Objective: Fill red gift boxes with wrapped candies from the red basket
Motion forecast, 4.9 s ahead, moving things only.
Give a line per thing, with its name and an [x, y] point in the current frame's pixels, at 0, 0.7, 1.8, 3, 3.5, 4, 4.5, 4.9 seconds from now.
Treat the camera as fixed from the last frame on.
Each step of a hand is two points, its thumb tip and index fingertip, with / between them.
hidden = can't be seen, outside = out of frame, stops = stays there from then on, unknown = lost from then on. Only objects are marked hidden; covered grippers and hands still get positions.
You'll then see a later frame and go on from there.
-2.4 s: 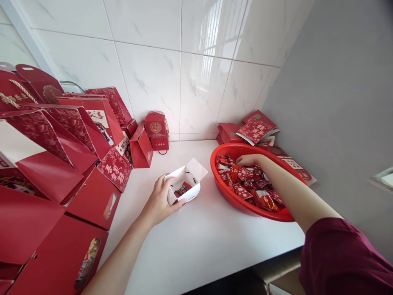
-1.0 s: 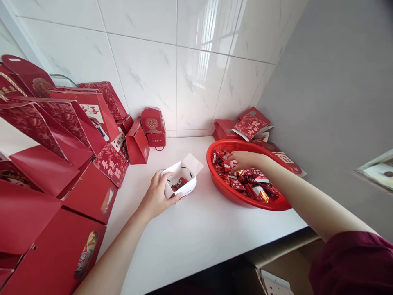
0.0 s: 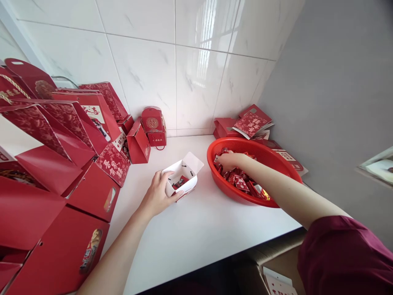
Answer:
small red gift box with white interior: [181, 179] [181, 179] [181, 180] [179, 180] [181, 180] [186, 184] [180, 179] [174, 170]
red and white wrapped candy: hidden hidden hidden hidden [222, 151] [221, 153] [178, 185] [173, 174]
left hand: [180, 191]/[175, 173] [181, 191]/[175, 174] [180, 191]/[175, 174] [180, 193]/[174, 175] [181, 191]/[174, 171] [183, 197]/[175, 166] [181, 192]/[172, 167] [175, 181]/[160, 161]
right hand: [224, 174]/[219, 170] [240, 155]/[240, 154] [225, 170]/[224, 169] [222, 161]/[219, 160] [221, 148]/[224, 149] [220, 149]/[224, 152] [185, 186]/[180, 185] [185, 185]/[179, 179]

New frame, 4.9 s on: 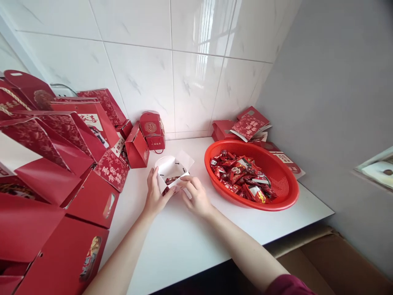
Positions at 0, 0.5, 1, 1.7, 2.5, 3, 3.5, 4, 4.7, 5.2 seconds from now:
small red gift box with white interior: [172, 175] [172, 175] [171, 177] [169, 178] [171, 179] [170, 179] [171, 179] [170, 178] [170, 180] [170, 183]
small red wrapped candy: hidden hidden hidden hidden hidden hidden hidden hidden [219, 170] [182, 162]
left hand: [173, 186]/[158, 167] [171, 187]/[159, 169] [171, 188]/[160, 169] [170, 189]/[159, 167] [170, 190]/[162, 169] [169, 190]/[162, 170] [169, 189]/[162, 170] [169, 190]/[162, 170] [169, 190]/[162, 171] [169, 194]/[161, 172]
right hand: [183, 191]/[177, 185] [181, 185]/[181, 172] [182, 187]/[179, 176] [181, 189]/[177, 178] [234, 192]/[215, 186] [227, 165]/[221, 167] [232, 176]/[225, 181] [222, 185]/[218, 185] [218, 174]/[215, 173] [185, 170]/[177, 162]

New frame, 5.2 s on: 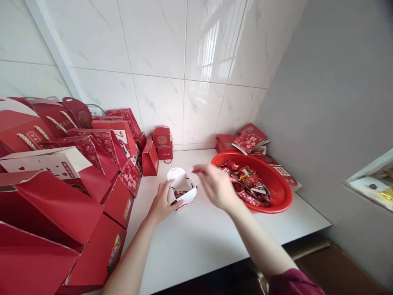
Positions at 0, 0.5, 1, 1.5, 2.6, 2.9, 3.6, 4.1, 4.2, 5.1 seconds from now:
small red gift box with white interior: [182, 190] [178, 194] [176, 200] [176, 203] [176, 188] [177, 177] [159, 126] stops
small red wrapped candy: [196, 171] [179, 194] hidden hidden hidden hidden hidden hidden hidden hidden
left hand: [181, 200]/[174, 180] [153, 184]/[153, 178] [165, 186]/[170, 184] [170, 191]/[170, 186] [185, 196]/[175, 179] [183, 182]/[175, 164] [171, 119]/[160, 113] [167, 120]/[154, 111] [164, 117]/[149, 109] [179, 181]/[175, 173]
right hand: [201, 178]/[193, 171] [201, 186]/[198, 176] [192, 201]/[182, 185] [186, 193]/[185, 189] [186, 184]/[180, 179] [193, 181]/[192, 172] [190, 179]/[189, 176] [189, 182]/[188, 178] [188, 183]/[187, 179] [169, 154]/[168, 151]

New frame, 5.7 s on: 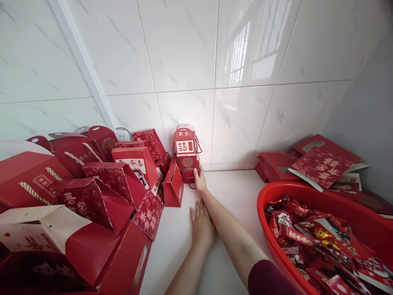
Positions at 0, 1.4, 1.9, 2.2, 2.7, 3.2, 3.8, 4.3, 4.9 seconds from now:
right hand: [196, 169]/[199, 163] [181, 162]/[201, 153] [185, 162]/[206, 155] [180, 159]/[206, 150] [182, 145]/[199, 130] [183, 146]/[199, 129] [193, 172]/[204, 161] [199, 175]/[209, 166] [211, 238]/[210, 219]

